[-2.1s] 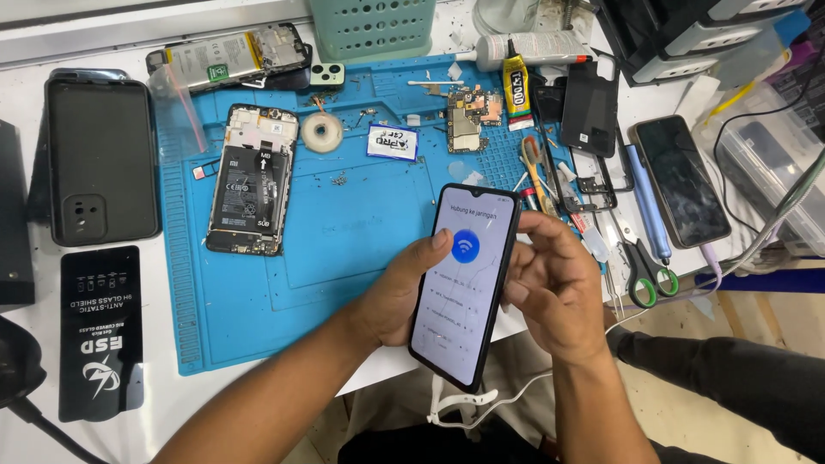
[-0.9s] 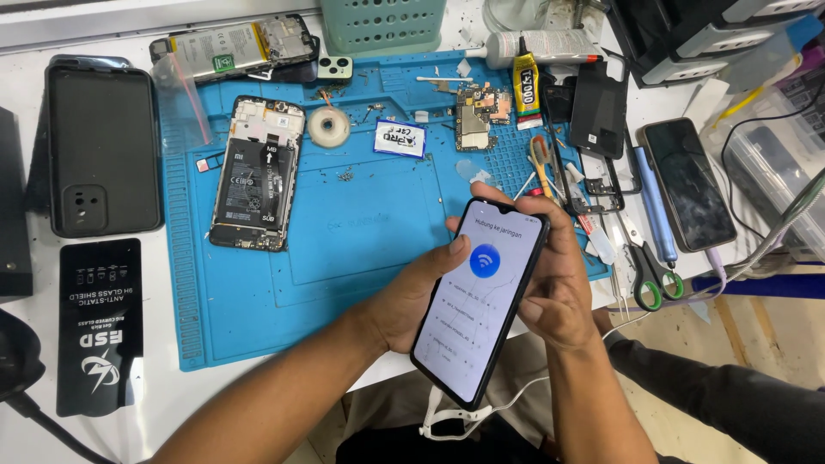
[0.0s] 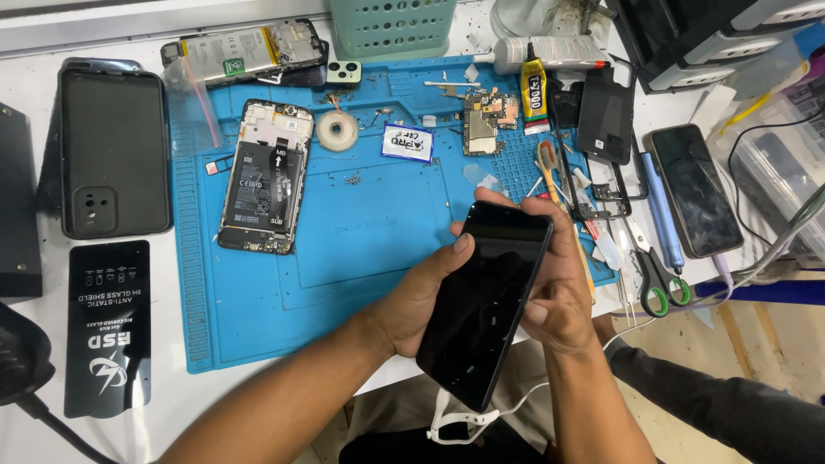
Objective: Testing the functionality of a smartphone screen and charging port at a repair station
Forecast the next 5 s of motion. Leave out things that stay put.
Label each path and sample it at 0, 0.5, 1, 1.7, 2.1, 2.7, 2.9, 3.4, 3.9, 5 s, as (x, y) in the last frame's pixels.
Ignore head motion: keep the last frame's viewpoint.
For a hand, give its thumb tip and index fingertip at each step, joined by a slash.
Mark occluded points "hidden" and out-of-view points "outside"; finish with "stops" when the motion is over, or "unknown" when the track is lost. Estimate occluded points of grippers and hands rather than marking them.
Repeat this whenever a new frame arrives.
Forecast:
black smartphone with Wi-Fi setup screen: (485, 303) (482, 285) (467, 257) (463, 261) (459, 262) (444, 254) (446, 256) (447, 251) (443, 263) (454, 254)
white charging cable: (500, 414) (500, 414) (500, 414) (500, 414) (500, 414) (500, 414) (500, 414) (500, 414) (590, 377) hidden
left hand: (469, 239)/(510, 270) (458, 227)/(508, 250) (420, 203)/(485, 209) (409, 199)/(505, 242) (405, 194)/(505, 233) (398, 190)/(488, 213) (400, 192)/(491, 219) (396, 190)/(492, 216) (391, 195)/(488, 215) (394, 184)/(483, 197)
right hand: (520, 317)/(524, 198) (539, 303)/(543, 187) (512, 336)/(534, 221) (513, 327)/(529, 233) (505, 332)/(523, 245) (500, 341)/(522, 255) (495, 345)/(523, 258) (470, 357)/(521, 265) (462, 377)/(492, 297) unknown

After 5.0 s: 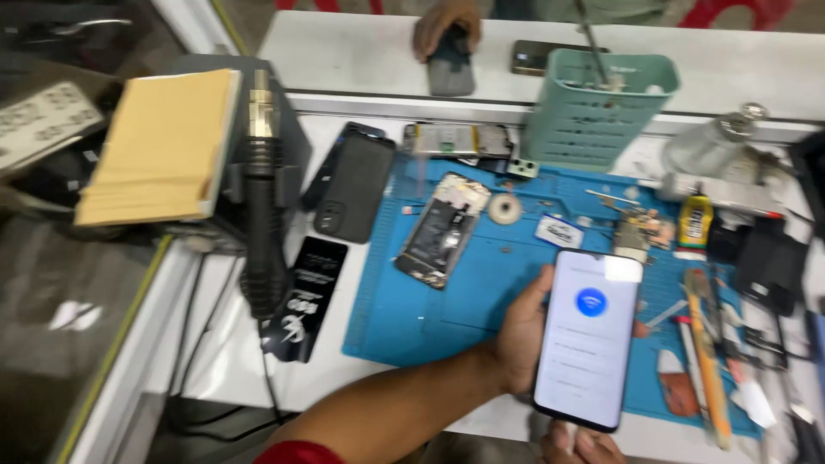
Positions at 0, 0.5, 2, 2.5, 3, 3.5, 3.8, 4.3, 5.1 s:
black smartphone with Wi-Fi setup screen: (588, 338) (585, 346) (582, 331) (582, 342) (586, 345) (588, 358) (584, 365) (608, 363) outside
left hand: (548, 262)/(630, 296) (555, 275)/(627, 304) (539, 272)/(625, 301) (539, 277)/(628, 308) (546, 273)/(637, 315) (555, 283)/(632, 322) (558, 289)/(627, 332) (572, 301)/(630, 318) (602, 320)/(660, 336)

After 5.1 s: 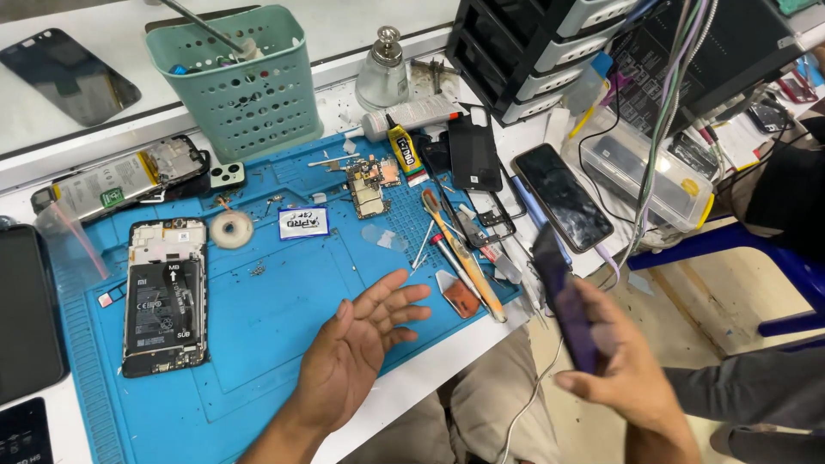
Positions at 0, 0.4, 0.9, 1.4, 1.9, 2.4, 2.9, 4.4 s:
black smartphone with Wi-Fi setup screen: (565, 299) (721, 227) (683, 172) (748, 174) (595, 180) (501, 143) (482, 138) (482, 143)
left hand: (343, 300)/(408, 273) (350, 306)/(409, 273) (356, 307)/(401, 270) (360, 313)/(400, 273) (360, 315)/(397, 274) (353, 314)/(392, 273) (353, 311)/(391, 272) (352, 301)/(388, 269)
right hand: (560, 376)/(574, 284) (696, 265)/(730, 224) (683, 217)/(710, 173) (712, 226)/(740, 173) (597, 231)/(615, 168) (482, 176)/(531, 127) (462, 168)/(510, 134) (705, 204)/(700, 209)

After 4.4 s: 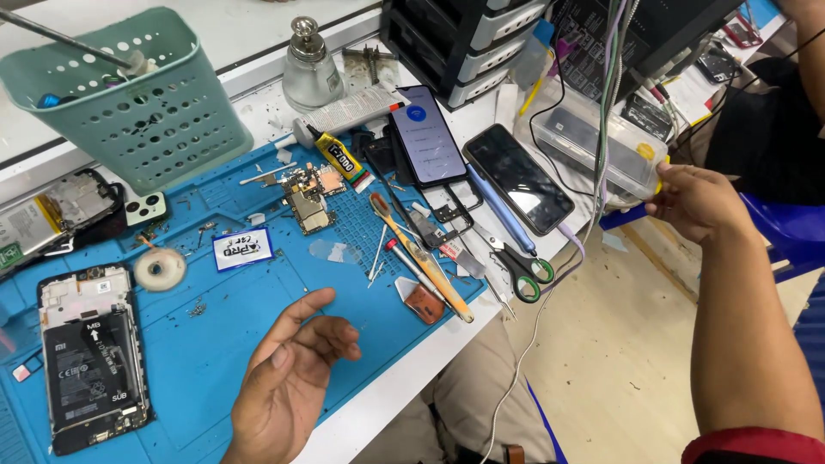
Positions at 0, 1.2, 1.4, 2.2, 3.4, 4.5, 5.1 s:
clear plastic box with yellow latches: (598, 146) (572, 161) (564, 153) (577, 142) (602, 144) stops
left hand: (286, 342)/(332, 292) (276, 340)/(322, 297) (278, 338)/(325, 298) (276, 340)/(324, 301) (268, 343)/(319, 311) stops
right hand: (661, 167)/(657, 172) (533, 120)/(537, 98) (528, 123)/(540, 92) (589, 104)/(590, 90) (682, 119)/(673, 122) (629, 172)/(626, 131) (643, 158)/(633, 141)

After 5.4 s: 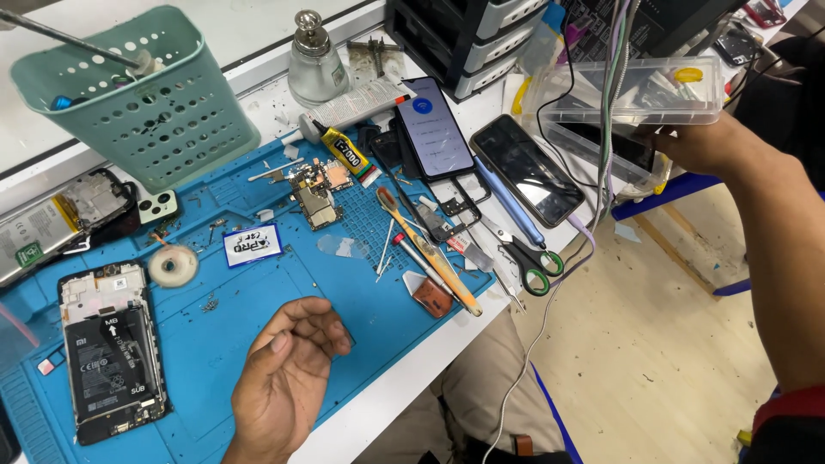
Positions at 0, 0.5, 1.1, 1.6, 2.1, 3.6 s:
black phone back cover: (616, 144) (610, 142) (609, 136) (610, 135) (605, 119) (677, 109)
left hand: (285, 333)/(327, 305) (277, 335)/(320, 307) (266, 331)/(308, 309) (288, 343)/(295, 311) (281, 337)/(297, 310) (264, 327)/(309, 305)
right hand: (647, 137)/(642, 112) (646, 153)/(634, 134) (638, 155)/(643, 136) (645, 153)/(651, 132) (654, 124)/(660, 112) (703, 99)/(687, 92)

